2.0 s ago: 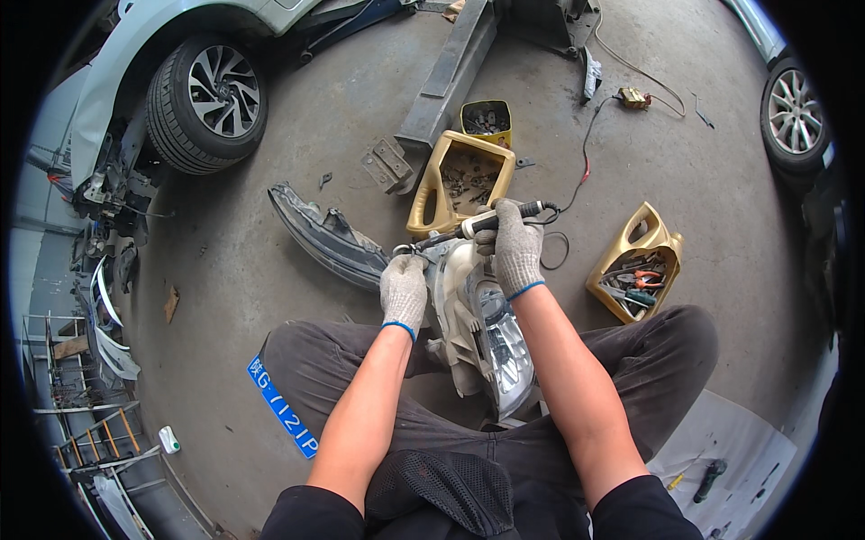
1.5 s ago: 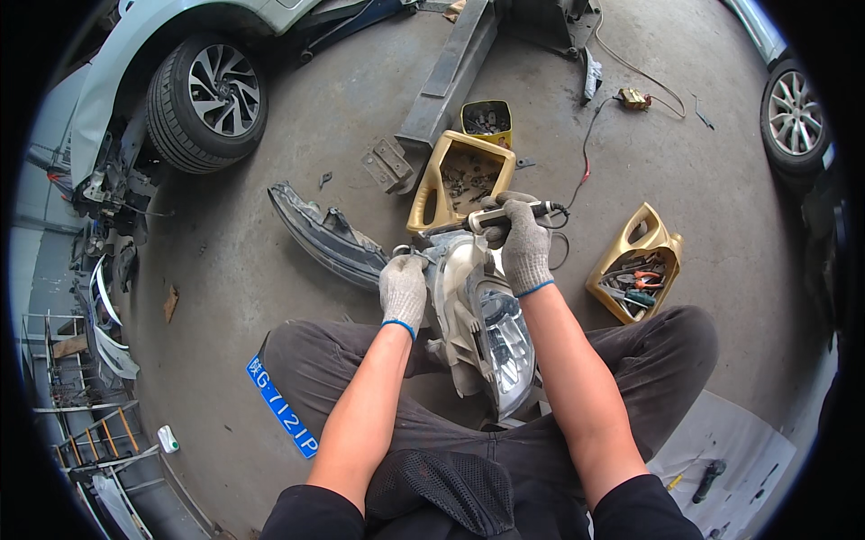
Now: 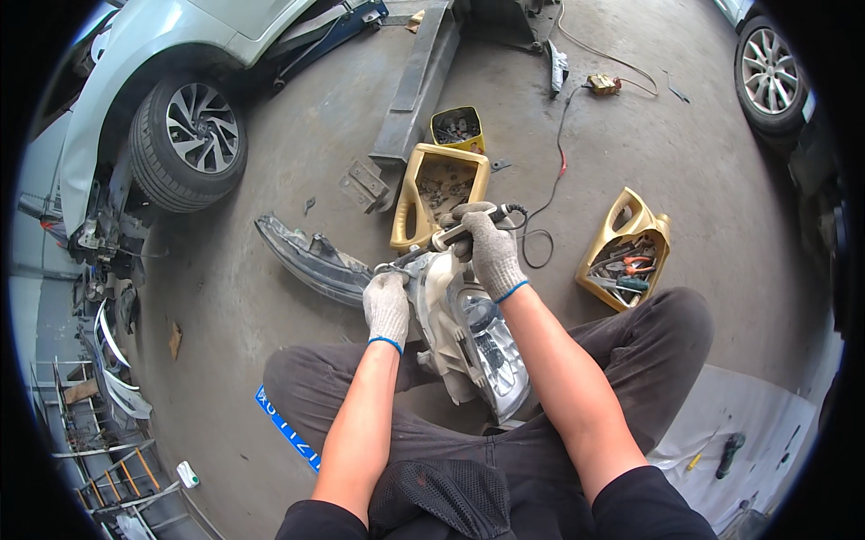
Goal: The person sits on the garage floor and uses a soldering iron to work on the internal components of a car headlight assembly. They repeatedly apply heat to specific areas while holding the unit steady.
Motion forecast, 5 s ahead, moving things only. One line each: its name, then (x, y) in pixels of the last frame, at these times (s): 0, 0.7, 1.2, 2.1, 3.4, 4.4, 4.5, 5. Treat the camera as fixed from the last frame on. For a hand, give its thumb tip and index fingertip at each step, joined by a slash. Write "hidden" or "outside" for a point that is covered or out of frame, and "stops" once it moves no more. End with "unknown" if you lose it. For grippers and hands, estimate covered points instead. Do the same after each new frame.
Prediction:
left hand: (401, 276)/(406, 280) (398, 278)/(402, 282) (394, 279)/(404, 280) (395, 283)/(404, 283) (391, 282)/(401, 287) (374, 293)/(374, 287) (379, 291)/(380, 286) (383, 290)/(385, 291)

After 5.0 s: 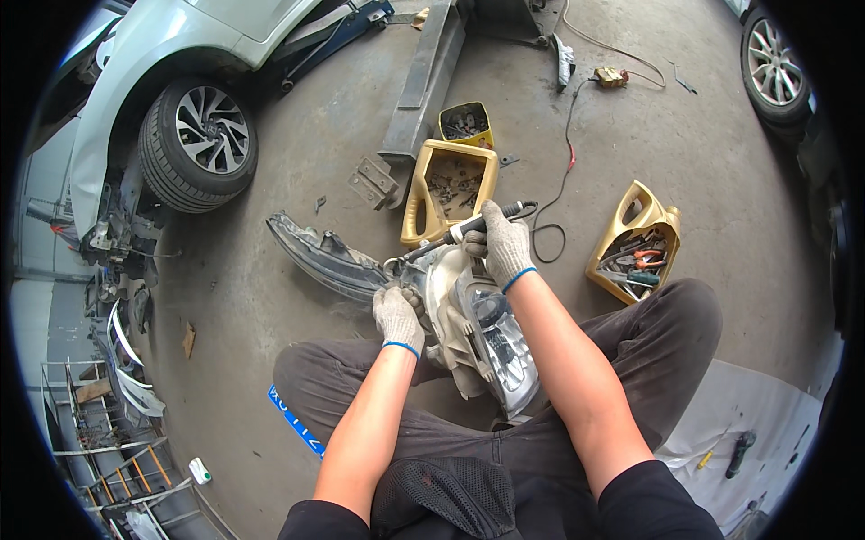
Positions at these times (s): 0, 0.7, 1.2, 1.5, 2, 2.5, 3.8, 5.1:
right hand: (488, 202)/(479, 218) (486, 201)/(477, 218) (493, 204)/(483, 220) (489, 203)/(481, 220) (493, 200)/(484, 215) (485, 204)/(478, 219) (486, 201)/(478, 204) (470, 194)/(466, 194)

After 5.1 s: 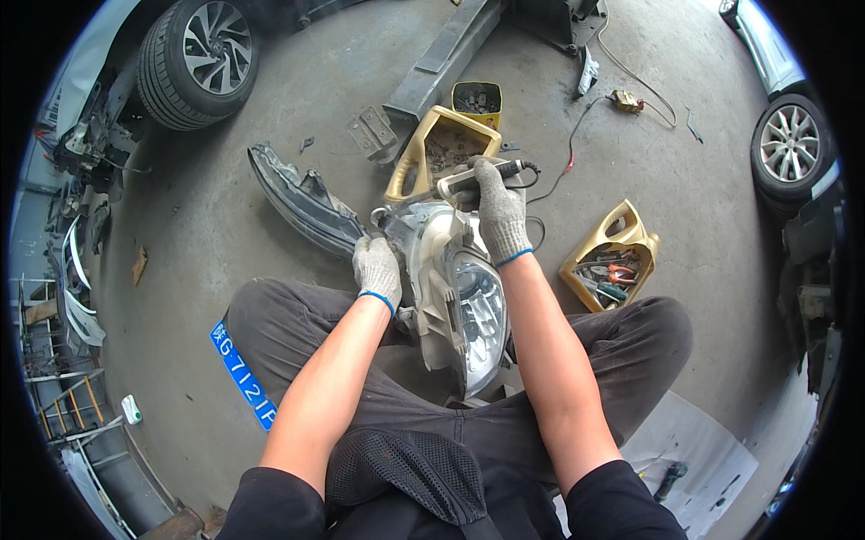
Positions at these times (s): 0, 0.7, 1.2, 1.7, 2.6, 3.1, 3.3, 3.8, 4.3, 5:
headlight assembly with clear lens: (454, 293) (454, 292) (453, 294) (451, 293) (447, 295) (447, 296) (444, 297) (439, 296) (429, 299) (429, 300)
left hand: (380, 238)/(383, 238) (379, 238)/(381, 238) (375, 235)/(377, 237) (381, 223)/(388, 224) (410, 218)/(417, 208) (404, 218)/(409, 208) (399, 217)/(404, 210) (396, 220)/(403, 216) (387, 222)/(394, 218) (388, 224)/(394, 216)
right hand: (479, 163)/(472, 162) (489, 168)/(482, 152) (487, 176)/(476, 154) (496, 168)/(491, 167) (494, 170)/(485, 176) (488, 173)/(481, 183) (488, 171)/(480, 182) (483, 155)/(479, 170) (478, 161)/(475, 176) (475, 160)/(470, 175)

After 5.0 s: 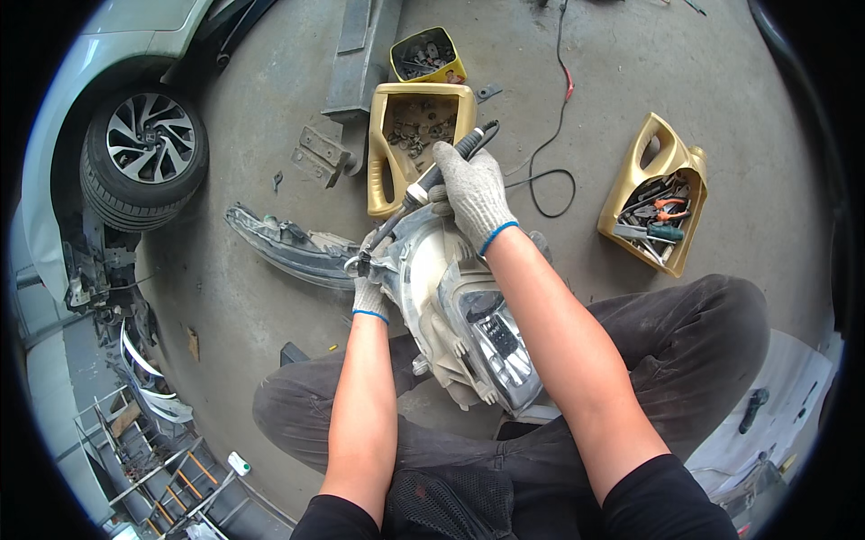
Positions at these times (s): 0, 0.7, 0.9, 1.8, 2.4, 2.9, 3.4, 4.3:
soldering iron: (423, 189) (426, 189) (426, 190) (428, 192) (429, 192) (431, 188) (473, 159) (650, 181)
headlight assembly with clear lens: (459, 305) (460, 306) (460, 306) (460, 306) (461, 306) (461, 307) (479, 298) (491, 388)
left hand: (386, 241)/(390, 227) (387, 238)/(387, 227) (385, 239)/(385, 227) (390, 237)/(392, 223) (390, 236)/(396, 223) (386, 239)/(389, 228) (403, 240)/(408, 232) (413, 362)/(418, 355)
right hand: (440, 146)/(444, 165) (449, 150)/(443, 171) (447, 151)/(442, 171) (454, 154)/(441, 158) (458, 155)/(444, 158) (453, 145)/(454, 166) (499, 113)/(494, 142) (680, 80)/(636, 92)

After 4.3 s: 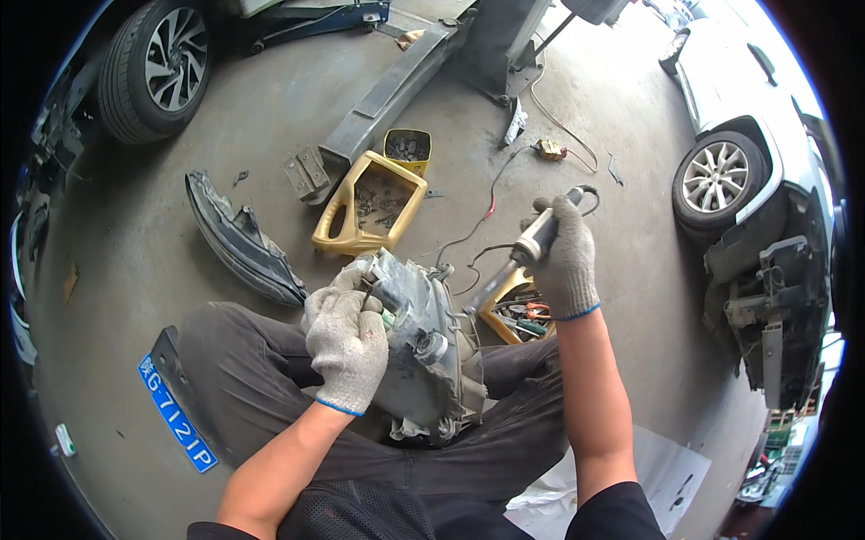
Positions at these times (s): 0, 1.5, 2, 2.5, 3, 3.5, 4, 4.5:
soldering iron: (532, 244) (513, 300) (450, 250) (436, 253) (442, 258) (463, 284) (506, 215) (528, 246)
headlight assembly with clear lens: (416, 348) (411, 377) (397, 344) (390, 320) (390, 327) (389, 347) (383, 352) (383, 352)
left hand: (365, 317)/(369, 313) (367, 293)/(361, 281) (320, 257)/(318, 262) (330, 256)/(330, 260) (315, 277)/(317, 282) (343, 272)/(337, 279) (353, 244)/(347, 245) (387, 209)/(378, 205)
right hand: (560, 198)/(537, 202) (499, 301)/(512, 280) (430, 284)/(425, 258) (437, 256)/(435, 226) (440, 252)/(439, 229) (467, 281)/(464, 258) (501, 224)/(507, 207) (548, 239)/(542, 225)

